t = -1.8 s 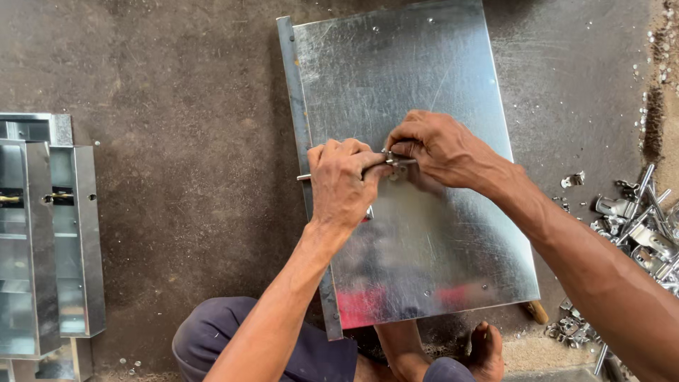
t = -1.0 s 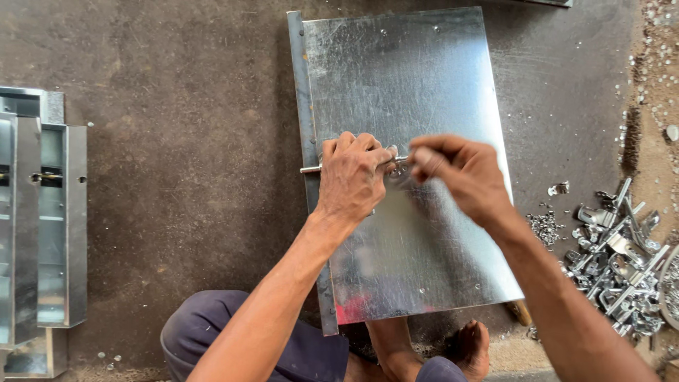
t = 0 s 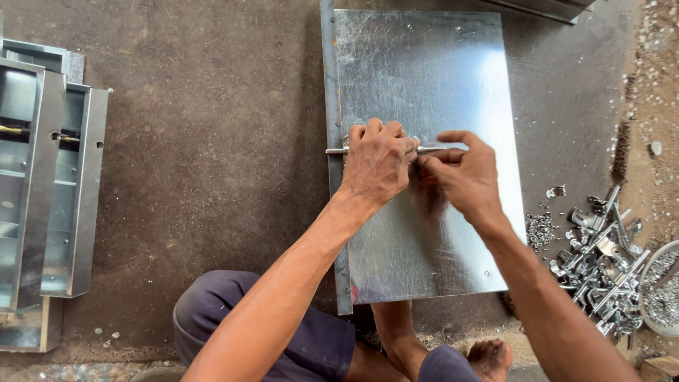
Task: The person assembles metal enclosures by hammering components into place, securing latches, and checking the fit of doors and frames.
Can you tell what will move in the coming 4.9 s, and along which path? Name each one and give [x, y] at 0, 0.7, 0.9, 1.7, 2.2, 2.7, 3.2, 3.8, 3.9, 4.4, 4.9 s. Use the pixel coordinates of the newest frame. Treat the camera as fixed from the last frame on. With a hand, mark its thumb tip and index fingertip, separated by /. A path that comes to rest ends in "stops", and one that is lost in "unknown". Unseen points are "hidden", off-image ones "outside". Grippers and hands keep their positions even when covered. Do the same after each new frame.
galvanized metal door panel: [422, 152] [422, 152] [422, 152] [422, 152] [422, 152] [462, 157] [625, 148] [410, 151] [410, 157] [411, 159] [398, 117]
steel sliding bolt latch: [387, 151] [385, 151] [385, 152] [387, 150] [386, 149] [442, 141] [435, 200] [429, 251] [431, 254] [431, 252] [415, 206]
left hand: [412, 153]/[415, 145] [413, 150]/[418, 143] [410, 148]/[417, 144] [411, 149]/[418, 143] [368, 156]/[362, 129] [443, 277]/[408, 147] [641, 299]/outside [354, 278]/[359, 262] [324, 226]/[346, 217] [352, 195]/[372, 188] [370, 149]/[391, 143]
right hand: [427, 158]/[440, 137] [416, 165]/[417, 157] [414, 167]/[417, 162] [427, 158]/[423, 163] [421, 159]/[420, 134] [498, 157]/[498, 127] [418, 207]/[410, 192] [436, 204]/[421, 196] [438, 206]/[422, 200] [458, 213]/[415, 199] [437, 218]/[439, 196]

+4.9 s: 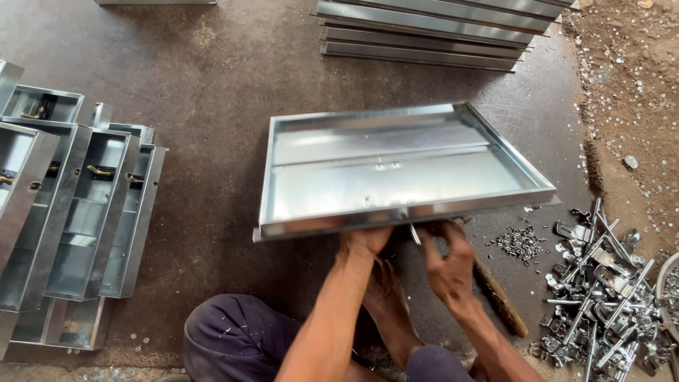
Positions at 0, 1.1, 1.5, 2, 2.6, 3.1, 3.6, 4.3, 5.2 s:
galvanized metal door panel: [393, 168] [379, 179] [378, 184] [381, 173] [390, 177] [391, 175] [395, 176] [392, 179] [422, 186]
steel sliding bolt latch: [414, 233] [404, 261] [411, 263] [413, 261] [414, 258] [417, 258] [416, 258] [414, 260] [434, 261]
wooden-handled hammer: [490, 284] [490, 284] [492, 264] [493, 248] [457, 208] [455, 192] [446, 191] [456, 202] [524, 184]
left hand: [369, 190]/[386, 185] [352, 205]/[375, 199] [354, 206]/[375, 200] [353, 205]/[372, 196] [357, 203]/[373, 193] [358, 204]/[371, 192] [361, 203]/[371, 191] [362, 204]/[367, 189] [403, 217]/[398, 201]
right hand: [419, 229]/[426, 218] [479, 233]/[475, 237] [480, 232]/[475, 233] [504, 290]/[523, 286] [478, 281]/[474, 291] [475, 264]/[470, 272] [463, 259]/[470, 285] [473, 268]/[479, 288] [524, 252]/[531, 260]

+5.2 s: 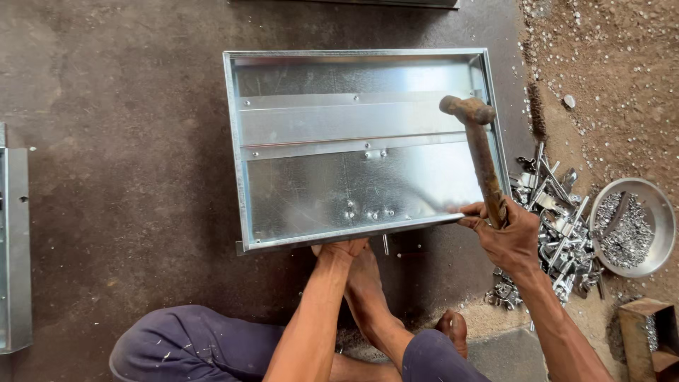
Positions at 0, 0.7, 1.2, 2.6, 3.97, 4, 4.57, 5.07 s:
galvanized metal door panel: [366, 146] [368, 147] [379, 127] [373, 139] [367, 123] [359, 119] [610, 116] [611, 43]
steel sliding bolt latch: [385, 244] [394, 249] [396, 242] [396, 242] [407, 226] [406, 223] outside hidden
wooden-handled hammer: [485, 170] [486, 172] [420, 179] [415, 179] [460, 278] [454, 276] [448, 170] [448, 170]
left hand: [348, 194]/[341, 169] [375, 233]/[389, 171] [365, 228]/[390, 185] [362, 227]/[395, 176] [360, 217]/[375, 192] [360, 214]/[372, 194] [489, 209]/[532, 190] [314, 212]/[321, 207]
right hand: [475, 210]/[481, 219] [470, 214]/[477, 207] [439, 232]/[447, 236] [444, 233]/[437, 244] [486, 321]/[490, 316] [481, 320]/[490, 320] outside [593, 75]/[594, 57]

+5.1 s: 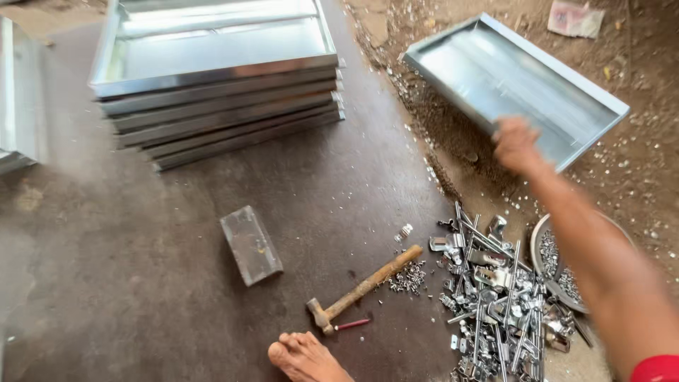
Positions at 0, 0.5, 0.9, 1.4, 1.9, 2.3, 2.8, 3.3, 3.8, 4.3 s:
galvanized metal door panel: [517, 90] [523, 86] [508, 111] stops
wooden-handled hammer: [367, 285] [367, 285] [367, 285] [367, 285] [367, 285] [367, 285] [367, 285] [367, 285] [404, 270] [460, 337]
rectangular steel block: [251, 245] [251, 245] [251, 245] [259, 295] [225, 373] hidden hidden hidden hidden hidden
galvanized metal door panel: [215, 34] [215, 34] [215, 34] [224, 64] [226, 141] [220, 289] [237, 275] stops
small steel latch brackets: hidden hidden hidden hidden hidden hidden hidden [468, 277] [387, 344] [389, 316]
left hand: [278, 337]/[284, 329] [282, 335]/[286, 327] [263, 268]/[209, 257] [239, 320]/[253, 264] outside/[226, 327] [174, 378]/[187, 369] outside outside/[358, 361] [400, 346]/[396, 327] [385, 325]/[386, 313]
right hand: [499, 134]/[494, 118] [483, 147]/[472, 132] [273, 96]/[265, 83] [261, 184]/[254, 168] [286, 232]/[290, 228] [312, 305]/[311, 303] [409, 312]/[413, 307] [458, 269]/[462, 261] [417, 257]/[401, 244] [483, 357]/[481, 335]

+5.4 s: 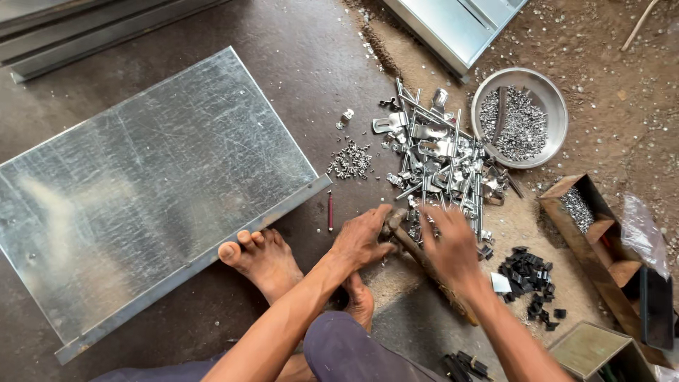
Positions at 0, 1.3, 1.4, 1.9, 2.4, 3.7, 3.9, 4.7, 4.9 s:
small steel latch brackets: [386, 225] [210, 228] [189, 256] [213, 231] [233, 239] [256, 266] [246, 259] [195, 214] [183, 227]
steel sliding bolt latch: hidden [407, 142] [408, 152] [270, 177] [269, 192] [253, 249] [241, 240] [195, 202] [188, 216]
left hand: [391, 246]/[390, 211] [189, 223]/[183, 207] [166, 238]/[165, 225] [216, 240]/[210, 233] [225, 234]/[218, 226] [159, 274]/[152, 255] [175, 239]/[166, 213] [205, 256]/[211, 253] [214, 257]/[221, 246]
right hand: [422, 223]/[422, 211] [438, 143]/[434, 133] [437, 137]/[436, 133] [301, 204]/[297, 202] [302, 214]/[291, 215] [287, 237]/[279, 247] [271, 228]/[265, 236] [237, 220]/[222, 209] [227, 228]/[216, 224]

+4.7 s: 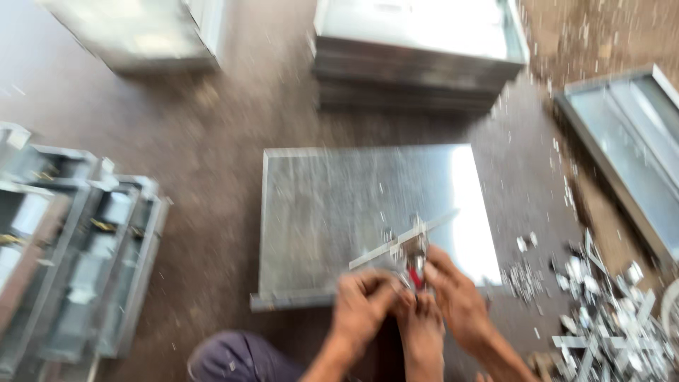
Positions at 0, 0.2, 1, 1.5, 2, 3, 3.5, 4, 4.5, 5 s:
small steel latch brackets: [401, 246] [381, 249] [380, 279] [389, 272] [385, 277] [379, 281] stops
steel sliding bolt latch: [406, 238] [390, 243] [380, 266] [389, 263] [383, 266] [379, 270] stops
thin red pen: [484, 318] [484, 318] [484, 318] [484, 318] [480, 319] [473, 319] [400, 282] [398, 282] [376, 282] [390, 226]
left hand: [395, 284]/[397, 284] [397, 288]/[402, 282] [369, 287]/[370, 268] [385, 275]/[380, 267] [381, 256]/[370, 249] [382, 277]/[376, 219] stops
right hand: [432, 271]/[417, 253] [417, 271]/[402, 261] [407, 272]/[400, 260] [411, 279]/[401, 255] [420, 277]/[398, 260] [470, 327]/[468, 306] [399, 289]/[398, 276] [394, 289]/[392, 277] [379, 296]/[373, 275] [391, 225]/[390, 220]

